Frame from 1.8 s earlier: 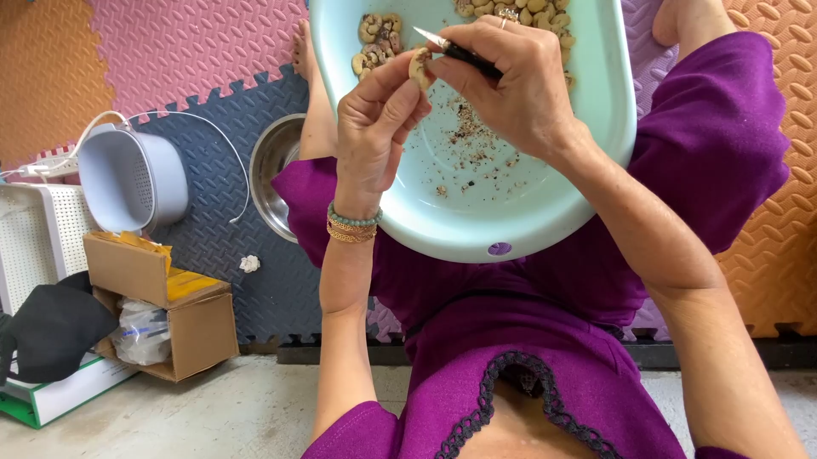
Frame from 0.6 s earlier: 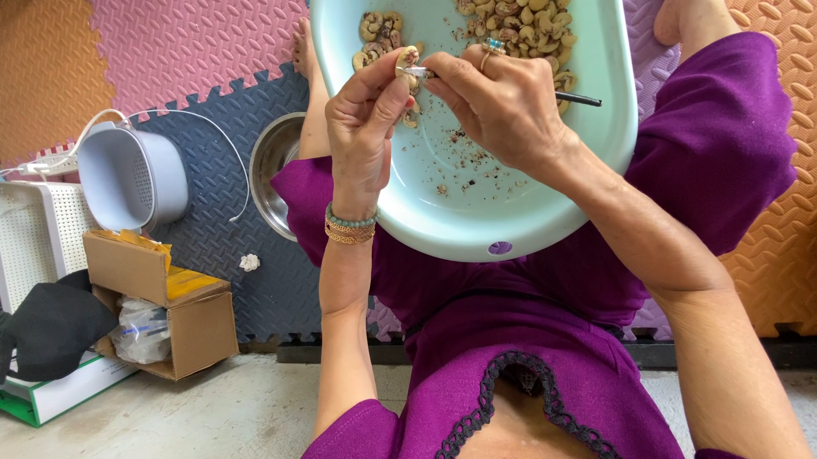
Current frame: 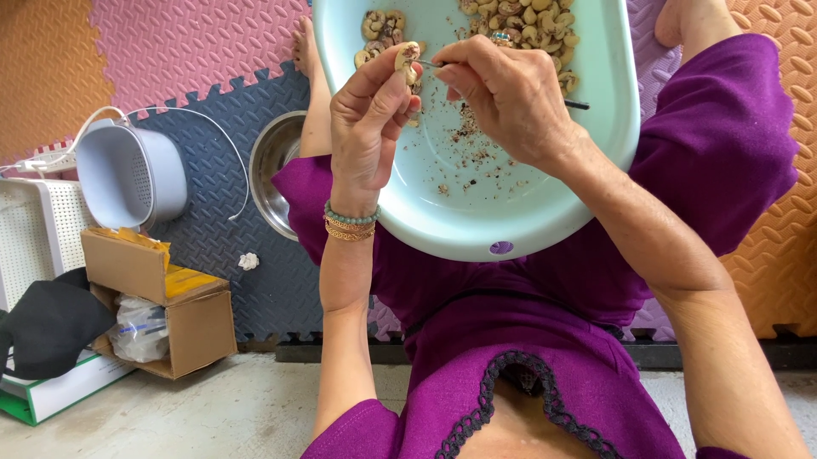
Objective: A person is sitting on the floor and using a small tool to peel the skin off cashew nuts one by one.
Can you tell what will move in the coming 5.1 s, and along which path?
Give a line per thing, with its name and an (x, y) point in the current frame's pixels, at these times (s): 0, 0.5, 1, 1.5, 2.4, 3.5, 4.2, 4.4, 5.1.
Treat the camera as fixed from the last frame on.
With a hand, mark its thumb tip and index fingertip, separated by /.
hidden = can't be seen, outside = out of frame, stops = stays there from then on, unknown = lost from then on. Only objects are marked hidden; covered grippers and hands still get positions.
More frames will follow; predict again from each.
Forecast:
small black-handled peeling knife: (492, 82) (498, 85) (503, 76) (493, 71) (492, 82) (501, 84) (505, 86) (507, 87) (506, 79)
cashew nut: (406, 61) (410, 64) (409, 58) (412, 60) (410, 59) (411, 61) (416, 63) (416, 64) (419, 71)
right hand: (439, 72)/(445, 62) (439, 73)/(441, 76) (437, 73)/(442, 63) (438, 61)/(444, 41) (436, 75)/(426, 54) (443, 66)/(428, 45) (447, 72)/(442, 58) (450, 71)/(442, 55) (454, 61)/(447, 48)

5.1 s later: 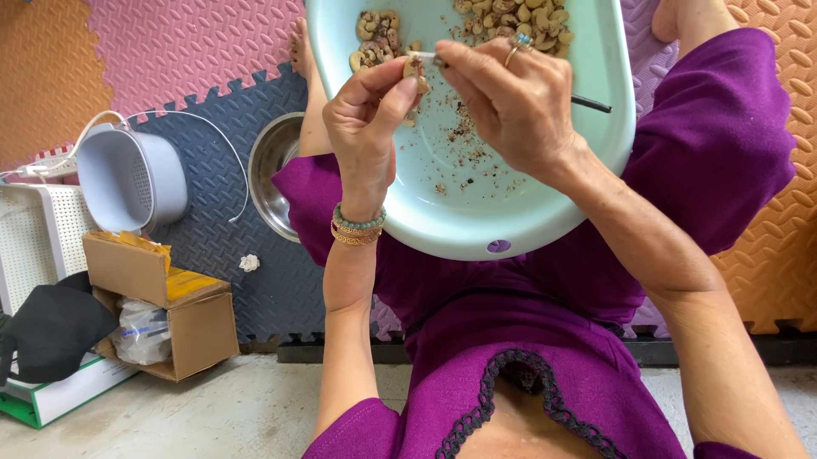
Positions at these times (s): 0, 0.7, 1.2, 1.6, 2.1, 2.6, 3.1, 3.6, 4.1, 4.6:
cashew nut: (414, 71) (415, 70) (416, 63) (415, 59) (433, 73) (410, 59) (416, 61) (409, 62) (413, 72) (408, 65)
left hand: (408, 90)/(400, 62) (407, 88)/(401, 62) (417, 84)/(404, 51) (418, 83)/(406, 60) (437, 94)/(427, 79) (409, 84)/(397, 57) (412, 85)/(402, 60) (403, 81)/(396, 53) (408, 91)/(400, 63) (407, 89)/(393, 56)

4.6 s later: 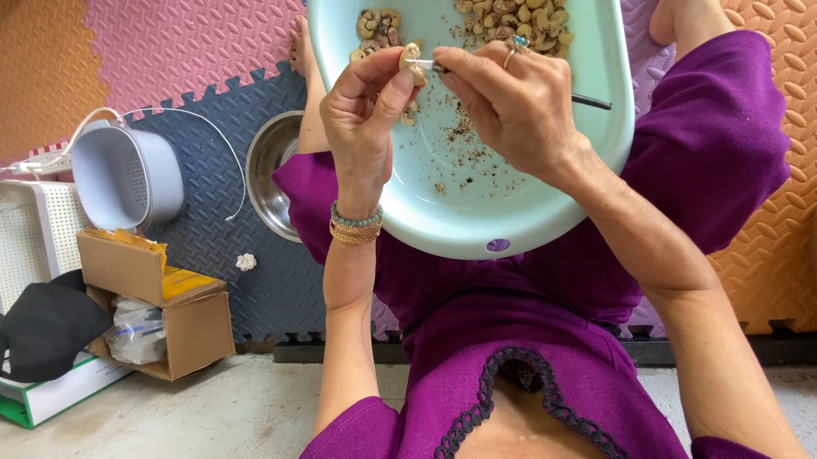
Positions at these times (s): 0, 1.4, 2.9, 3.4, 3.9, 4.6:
small black-handled peeling knife: (500, 80) (506, 80) (501, 82) (485, 72) (489, 64) (505, 83)
cashew nut: (411, 62) (419, 62) (411, 66) (435, 75) (431, 76) (418, 75)
left hand: (410, 86)/(396, 53) (420, 85)/(406, 56) (404, 86)/(397, 49) (435, 93)/(425, 70) (432, 99)/(419, 59) (404, 88)/(399, 48)
right hand: (445, 67)/(438, 55) (451, 62)/(443, 47) (449, 71)/(440, 49) (442, 85)/(443, 61) stops

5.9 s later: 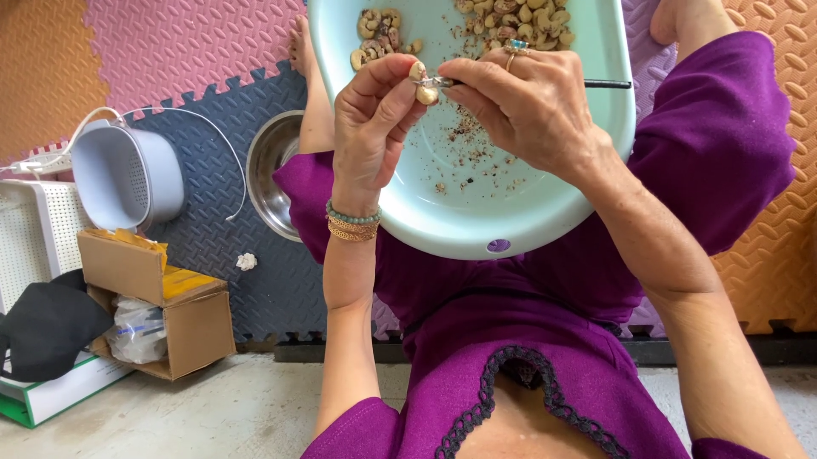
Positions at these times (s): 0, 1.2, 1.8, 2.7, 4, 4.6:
small black-handled peeling knife: (513, 83) (489, 82) (489, 93) (511, 99) (486, 79) (476, 88)
left hand: (407, 91)/(405, 61) (440, 106)/(428, 73) (394, 88)/(393, 55) (428, 110)/(408, 59) (406, 90)/(413, 61) (426, 103)/(412, 53)
right hand: (449, 83)/(446, 69) (436, 91)/(448, 59) (444, 114)/(463, 97) (447, 96)/(447, 81) (444, 82)/(454, 69) (440, 92)/(446, 92)

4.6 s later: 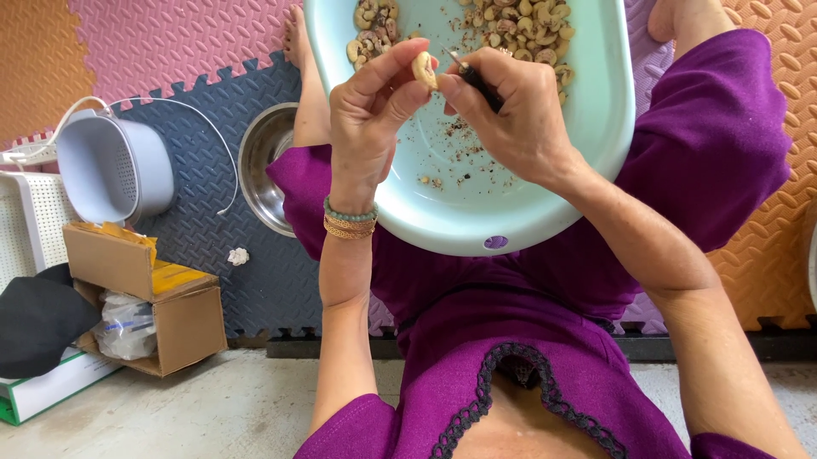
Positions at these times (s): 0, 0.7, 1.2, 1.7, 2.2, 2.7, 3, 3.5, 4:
small black-handled peeling knife: (479, 84) (504, 89) (508, 90) (512, 90) (513, 90) (508, 90) (527, 70) (507, 89) (511, 89)
left hand: (427, 98)/(414, 45) (425, 96)/(410, 35) (423, 91)/(414, 40) (424, 91)/(414, 43) (423, 87)/(417, 42) (421, 86)/(414, 46) (437, 103)/(435, 70) (429, 86)/(412, 45) (429, 87)/(415, 46)
right hand: (441, 87)/(447, 87) (449, 76)/(446, 58) (450, 79)/(445, 67) (448, 72)/(447, 58) (446, 66)/(445, 51) (444, 70)/(444, 55) (464, 31)/(467, 32) (445, 72)/(447, 58) (447, 64)/(449, 52)

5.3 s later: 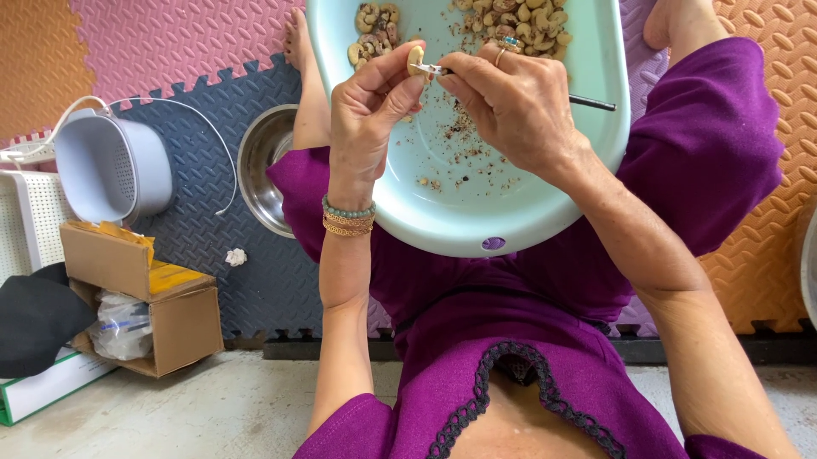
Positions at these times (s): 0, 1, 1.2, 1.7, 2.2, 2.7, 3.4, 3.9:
small black-handled peeling knife: (511, 87) (505, 90) (508, 90) (507, 89) (505, 78) (479, 82) (488, 82) hidden
cashew nut: (416, 61) (418, 67) (419, 68) (423, 73) (407, 69) (436, 73) hidden hidden
left hand: (420, 89)/(412, 46) (423, 94)/(418, 42) (425, 95)/(420, 43) (419, 98)/(425, 54) (400, 91)/(413, 43) (420, 82)/(440, 59) (264, 173)/(258, 166) (404, 168)/(409, 164)
right hand: (446, 73)/(447, 64) (446, 84)/(442, 68) (448, 85)/(443, 70) (447, 87)/(442, 75) (466, 63)/(462, 44) (440, 81)/(449, 68) (457, 78)/(462, 76) unknown

